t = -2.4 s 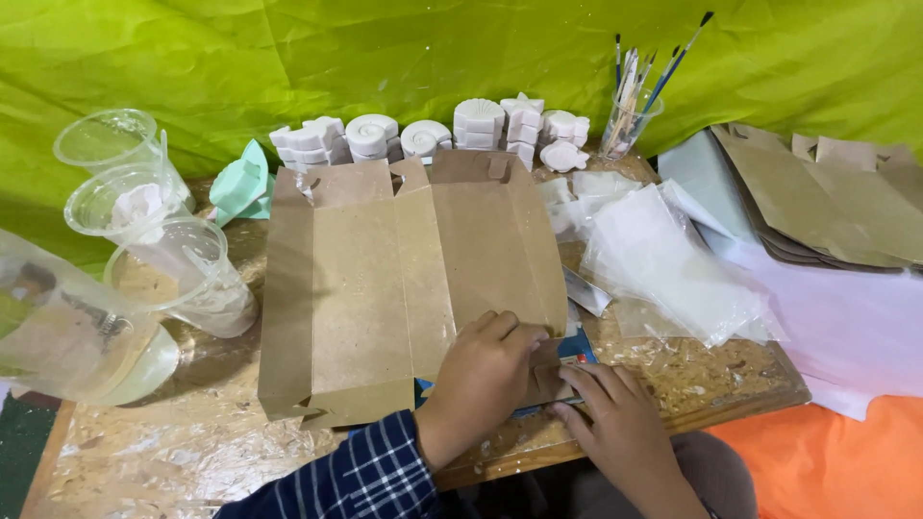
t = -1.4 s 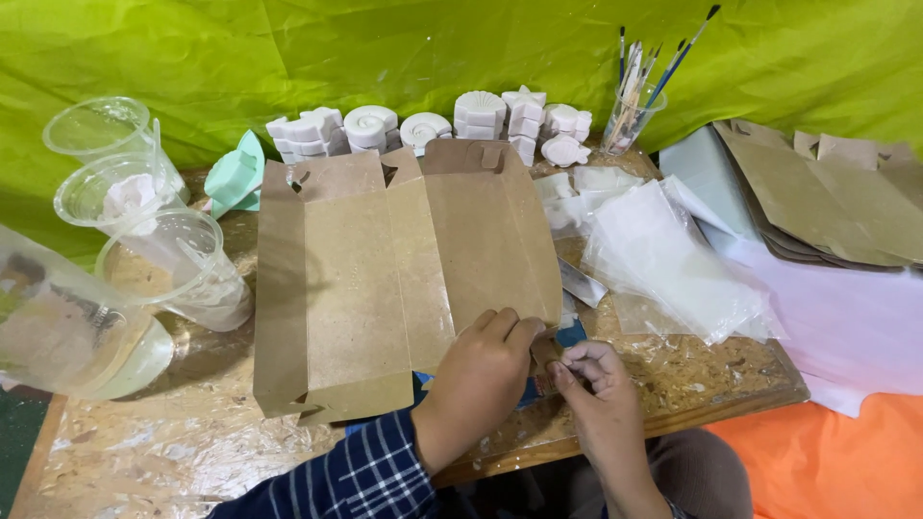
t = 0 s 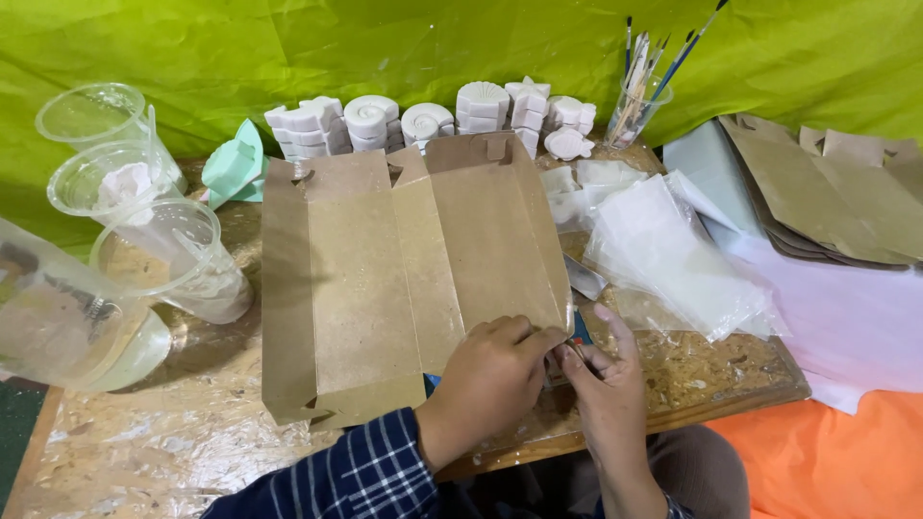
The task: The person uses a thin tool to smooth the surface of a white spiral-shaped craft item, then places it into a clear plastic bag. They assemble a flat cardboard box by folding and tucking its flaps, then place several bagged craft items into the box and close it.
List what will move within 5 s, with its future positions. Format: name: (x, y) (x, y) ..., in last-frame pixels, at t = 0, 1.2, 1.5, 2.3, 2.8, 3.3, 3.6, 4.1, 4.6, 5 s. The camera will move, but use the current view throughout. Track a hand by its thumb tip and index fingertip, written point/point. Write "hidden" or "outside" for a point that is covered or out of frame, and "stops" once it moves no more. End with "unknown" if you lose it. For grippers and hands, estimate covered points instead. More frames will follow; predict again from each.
brown cardboard box: (418, 277) (413, 280) (421, 276) (441, 268) (442, 264) (446, 263) (447, 262) (448, 263) (441, 262) (439, 261)
left hand: (538, 354)/(561, 333) (539, 349)/(535, 359) (456, 424)/(437, 384) (381, 391)/(377, 395) (415, 393)/(412, 397) (441, 380)/(427, 395) (441, 377)/(429, 400) (440, 377)/(430, 394) (439, 375)/(429, 388) (426, 390)/(430, 394)
right hand: (563, 351)/(596, 305) (588, 352)/(564, 336) (583, 351)/(566, 340) (509, 370)/(500, 367) (481, 367)/(482, 368) (473, 376)/(483, 375) (468, 376)/(480, 377) (477, 369)/(476, 373) (460, 375)/(477, 367) (466, 358)/(469, 380)

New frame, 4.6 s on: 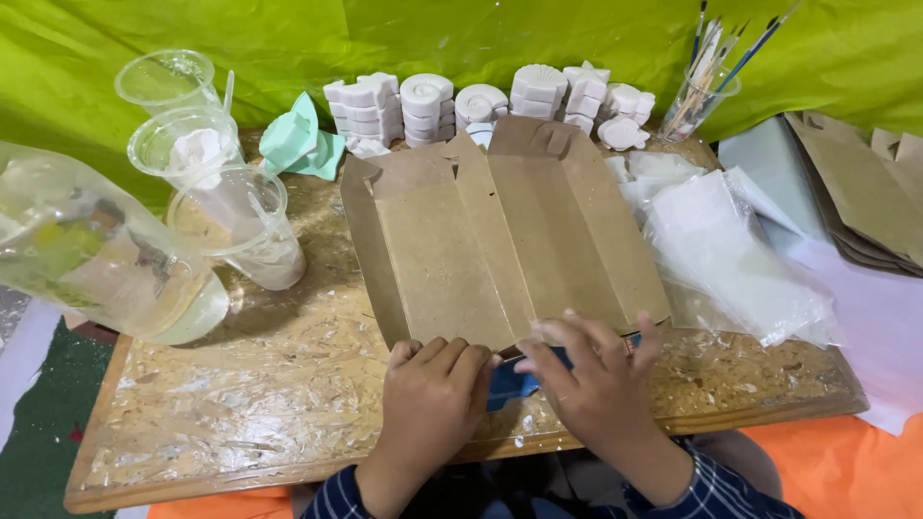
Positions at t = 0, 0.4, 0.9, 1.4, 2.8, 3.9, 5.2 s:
left hand: (492, 353)/(481, 365) (480, 366)/(483, 371) (407, 393)/(406, 378) (383, 402)/(389, 397) (414, 376)/(415, 369) (434, 388)/(440, 375) (424, 376)/(403, 346)
right hand: (510, 356)/(528, 349) (518, 340)/(520, 361) (523, 357)/(502, 358) (468, 358)/(478, 370) (474, 363)/(465, 355) (479, 370)/(458, 364) (484, 363)/(471, 370)

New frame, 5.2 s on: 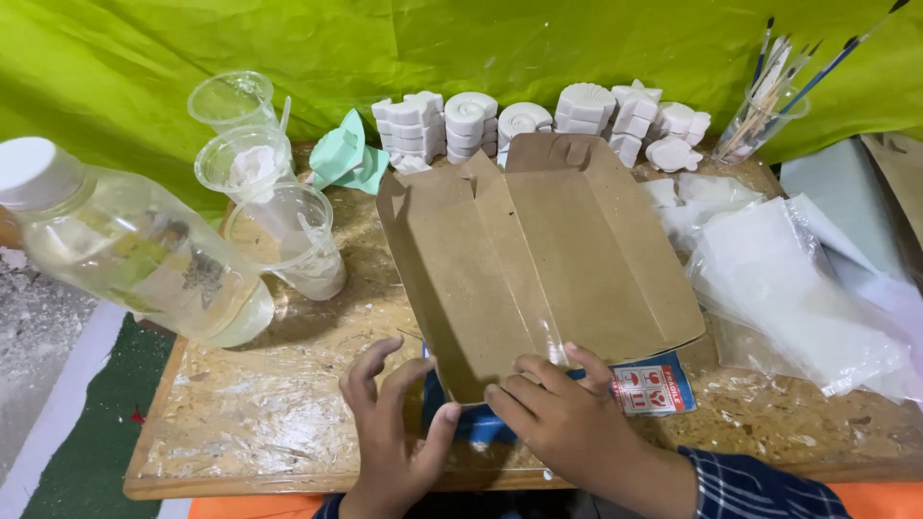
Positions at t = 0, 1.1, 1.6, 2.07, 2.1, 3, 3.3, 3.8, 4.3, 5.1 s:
brown cardboard box: (529, 267) (527, 375) (518, 370) (509, 365) (511, 360) (488, 338) (483, 335) stops
right hand: (514, 391)/(500, 396) (644, 292)/(646, 281) (656, 302)/(671, 234) (663, 336)/(628, 327) (656, 329)/(622, 320) (651, 425)/(628, 381) (654, 424)/(651, 411) (621, 426)/(626, 415) (620, 427)/(626, 422) (623, 433)/(627, 430)

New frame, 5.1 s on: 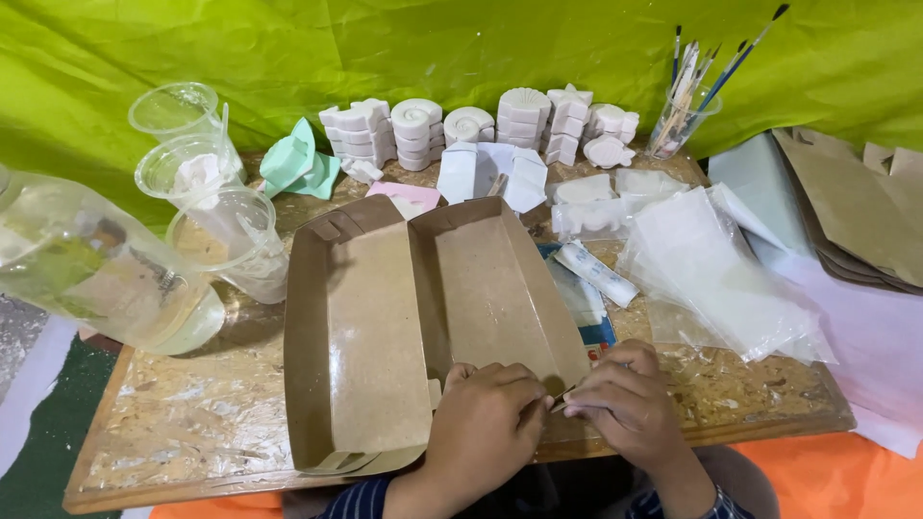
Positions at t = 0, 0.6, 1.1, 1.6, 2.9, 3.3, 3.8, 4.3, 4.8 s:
left hand: (542, 400)/(540, 416) (515, 421)/(512, 407) (514, 416)/(527, 409) (459, 443)/(448, 431) (472, 425)/(470, 448) (477, 425)/(478, 453) (477, 425)/(479, 456) (485, 430)/(480, 449) (498, 410)/(499, 446)
right hand: (562, 408)/(564, 404) (552, 407)/(553, 398) (555, 399)/(548, 393) (536, 401)/(540, 379) (522, 432)/(530, 427) (529, 423)/(530, 423) (540, 413)/(534, 418) (533, 413)/(531, 417) (532, 418)/(532, 411)

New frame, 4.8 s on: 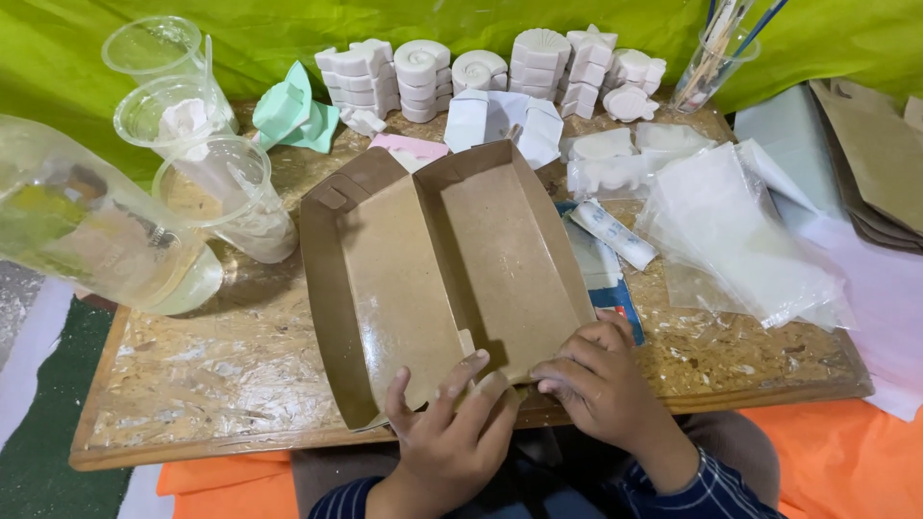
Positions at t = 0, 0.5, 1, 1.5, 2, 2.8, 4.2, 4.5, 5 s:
brown cardboard box: (444, 280) (450, 282) (447, 282) (471, 322) (475, 266) (487, 246) (475, 235) (477, 237) (493, 229)
bagged white plaster fish: (601, 143) (601, 143) (601, 143) (601, 143) (601, 143) (601, 143) hidden (632, 86) (687, 60)
left hand: (506, 375)/(507, 411) (521, 381)/(527, 396) (536, 380)/(535, 405) (490, 462)/(515, 465) (382, 358)/(393, 347) (411, 280)/(335, 219) (323, 219)/(318, 195) (322, 218)/(323, 190) (352, 217)/(349, 191)
right hand: (539, 382)/(539, 375) (554, 389)/(556, 367) (556, 389)/(555, 367) (666, 325)/(673, 286) (615, 298)/(622, 274) (610, 329)/(616, 261) (584, 116)/(585, 124) (625, 119)/(642, 101) (685, 103)/(678, 57)

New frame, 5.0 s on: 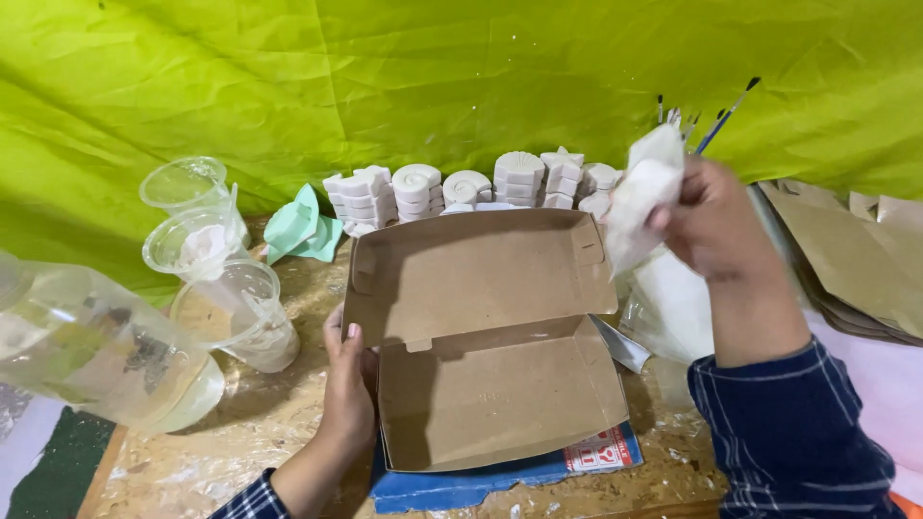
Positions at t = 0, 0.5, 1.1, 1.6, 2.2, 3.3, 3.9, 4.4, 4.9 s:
bagged white plaster fish: (642, 195) (431, 396) (420, 393) (436, 385) stops
bagged white plaster figure: hidden hidden hidden hidden hidden (669, 186) (503, 375) (500, 371) (526, 366)
left hand: (355, 330)/(352, 303) (402, 361)/(367, 299) (394, 356)/(371, 301) (405, 364)/(358, 298) (397, 355)/(356, 293) stops
right hand: (647, 228)/(636, 188) (437, 424)/(436, 385) (446, 431)/(428, 376) (520, 310)/(511, 291) (594, 294)/(602, 284) (672, 194)/(665, 174) (523, 386)/(514, 366) (513, 385)/(497, 374) (678, 265)/(679, 226)

